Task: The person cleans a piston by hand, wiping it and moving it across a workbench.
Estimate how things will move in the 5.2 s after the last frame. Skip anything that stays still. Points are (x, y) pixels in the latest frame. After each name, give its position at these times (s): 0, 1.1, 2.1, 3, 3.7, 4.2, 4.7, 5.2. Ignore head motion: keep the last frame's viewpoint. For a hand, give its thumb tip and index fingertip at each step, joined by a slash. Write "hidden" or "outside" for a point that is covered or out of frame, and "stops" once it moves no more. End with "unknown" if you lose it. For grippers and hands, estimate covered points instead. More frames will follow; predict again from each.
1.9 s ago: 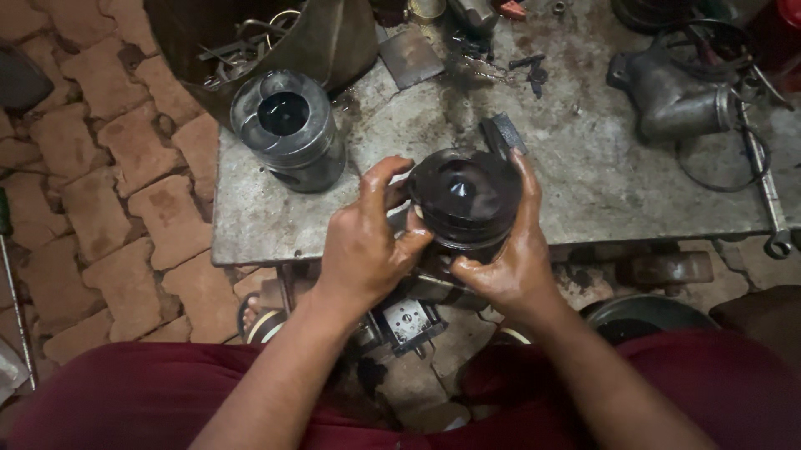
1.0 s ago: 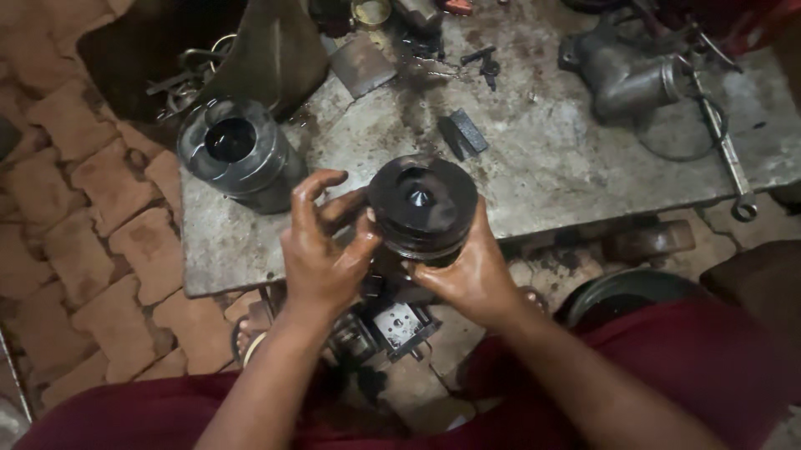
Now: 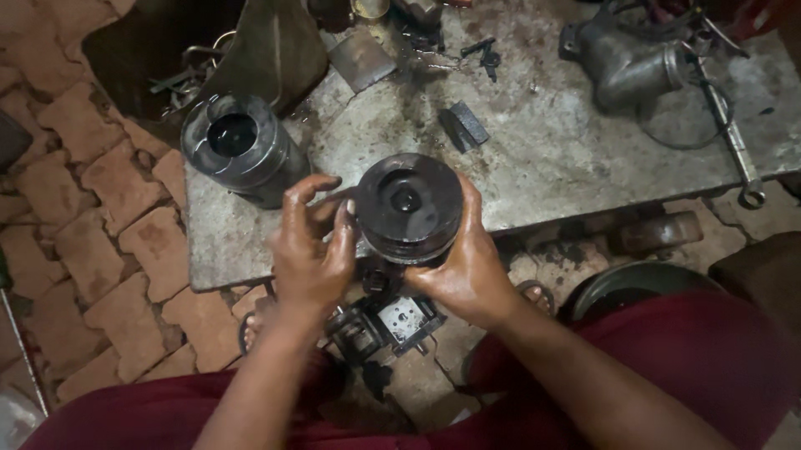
dark oily piston: (408, 214) (419, 217) (435, 255) (442, 260) (454, 248) (432, 248) (401, 242) (395, 235)
left hand: (343, 210)/(327, 181) (349, 215)/(348, 192) (335, 238)/(327, 192) (337, 222)/(348, 205) (341, 222)/(334, 180) (360, 228)/(368, 185) (327, 227)/(348, 194) (353, 217)/(353, 194)
right hand: (397, 266)/(449, 165) (433, 256)/(442, 171) (513, 250)/(458, 236) (502, 263)/(458, 221) (483, 256)/(454, 219) (473, 261)/(448, 220) (420, 250)/(413, 190) (403, 239)/(421, 171)

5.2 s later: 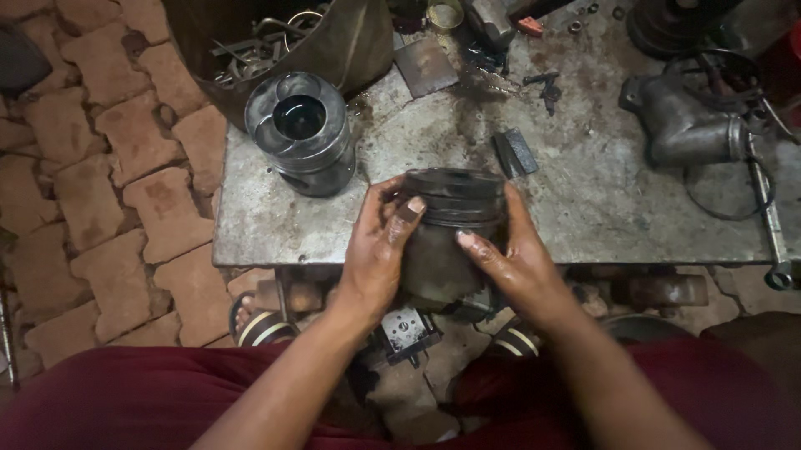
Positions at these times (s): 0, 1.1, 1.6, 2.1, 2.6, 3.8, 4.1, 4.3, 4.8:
dark oily piston: (449, 234) (465, 237) (465, 233) (468, 236) (473, 237) (459, 227) (457, 225) (453, 220) (453, 228)
left hand: (413, 207)/(409, 184) (411, 214)/(424, 183) (425, 206)/(420, 177) (408, 207)/(421, 185) (419, 202)/(431, 193) (439, 209)/(425, 174) (452, 217)/(430, 171) (460, 222)/(428, 171) (424, 212)/(418, 168)
right hand: (464, 239)/(486, 176) (486, 231)/(495, 175) (514, 209)/(500, 171) (533, 194)/(481, 178) (544, 197)/(475, 184) (504, 210)/(493, 177) (484, 226)/(494, 176) (465, 247)/(498, 172) (462, 238)/(485, 179)

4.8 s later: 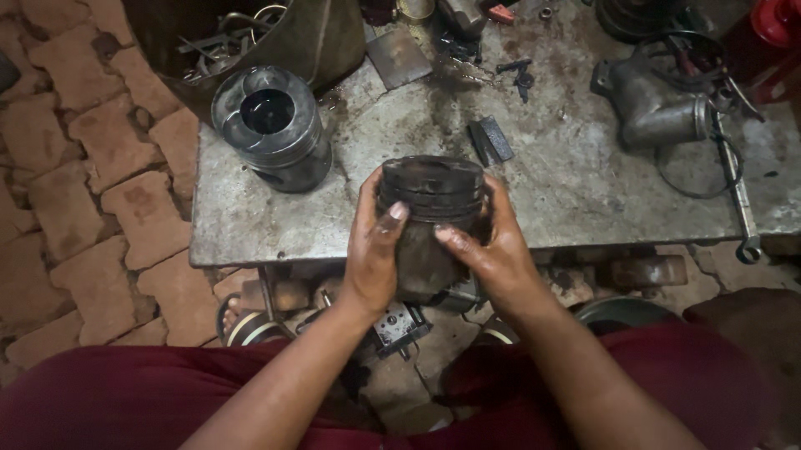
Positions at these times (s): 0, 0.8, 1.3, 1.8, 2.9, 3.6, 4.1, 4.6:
dark oily piston: (432, 222) (401, 216) (397, 207) (391, 202) (729, 177) (565, 200) (450, 213) (431, 203)
left hand: (400, 208)/(395, 164) (362, 182)/(374, 162) (344, 174)/(379, 169) (330, 178)/(346, 160) (452, 200)/(373, 114) (457, 250)/(444, 192) (438, 242)/(432, 177) (425, 236)/(404, 168)
right hand: (441, 232)/(463, 172) (522, 175)/(486, 171) (458, 213)/(533, 159) (468, 310)/(477, 272) (764, 214)/(711, 175) (569, 223)/(598, 162) (446, 250)/(475, 169) (449, 226)/(471, 156)

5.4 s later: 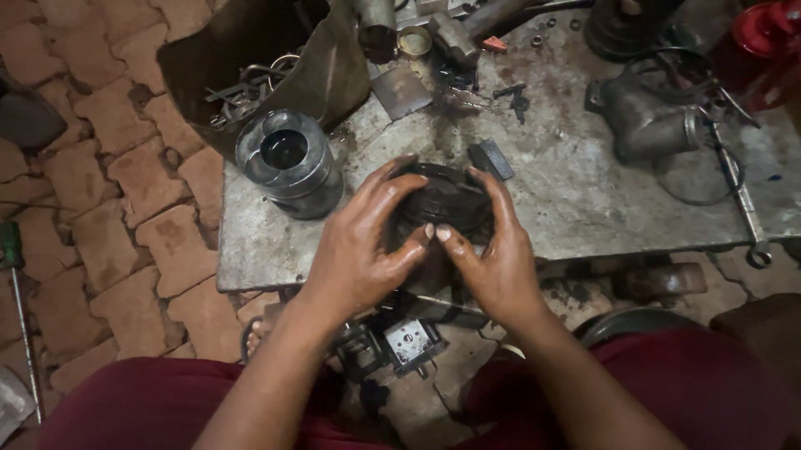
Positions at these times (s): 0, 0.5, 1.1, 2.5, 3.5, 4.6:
dark oily piston: (438, 219) (436, 218) (431, 218) (424, 220) (425, 218) (422, 213)
left hand: (426, 235)/(419, 179) (427, 251)/(414, 190) (426, 271)/(420, 202) (425, 264)/(419, 200) (423, 254)/(419, 200) (422, 253)/(422, 200)
right hand: (441, 231)/(473, 172) (434, 237)/(466, 180) (438, 253)/(457, 189) (433, 247)/(431, 197) (430, 244)/(439, 188) (432, 242)/(436, 192)

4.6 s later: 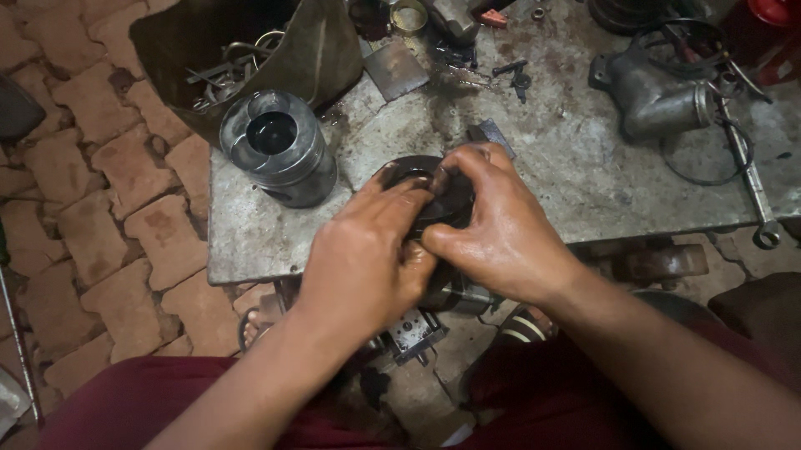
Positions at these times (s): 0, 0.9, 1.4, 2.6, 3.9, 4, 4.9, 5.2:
dark oily piston: (425, 204) (431, 216) (418, 219) (423, 228) (425, 228) (422, 224) (404, 195) (390, 193)
left hand: (426, 246)/(426, 189) (401, 262)/(423, 202) (417, 277)/(369, 155) (424, 286)/(397, 164) (415, 288)/(402, 170) (413, 285)/(398, 169) (367, 197)/(373, 148) (338, 198)/(354, 143)
right hand: (437, 235)/(440, 180) (434, 273)/(434, 153) (429, 273)/(429, 159) (444, 299)/(416, 170) (427, 296)/(437, 175) (430, 294)/(441, 166) (456, 230)/(453, 161) (453, 228)/(431, 181)

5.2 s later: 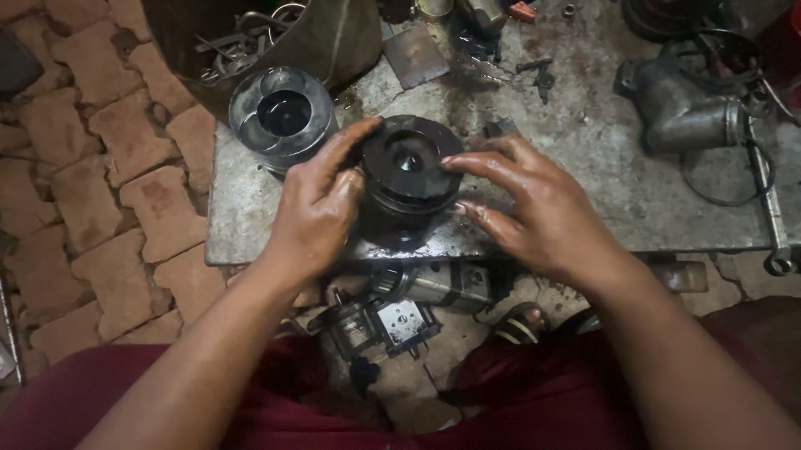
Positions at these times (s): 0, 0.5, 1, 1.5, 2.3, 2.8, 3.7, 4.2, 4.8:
dark oily piston: (407, 179) (395, 195) (397, 193) (401, 183) (411, 194) (443, 200) stops
left hand: (353, 179)/(374, 123) (353, 180)/(369, 136) (360, 173)/(371, 135) (356, 164)/(370, 128) (356, 157)/(366, 151) (373, 209)/(380, 187) (411, 250)/(410, 139) (423, 261)/(408, 139) (440, 265)/(414, 152)
right hand: (467, 220)/(449, 170) (448, 240)/(431, 153) (439, 243)/(442, 156) (427, 238)/(448, 162) (411, 269)/(454, 148) (459, 271)/(502, 137) (432, 257)/(472, 160) (448, 263)/(467, 159) (444, 256)/(473, 172)

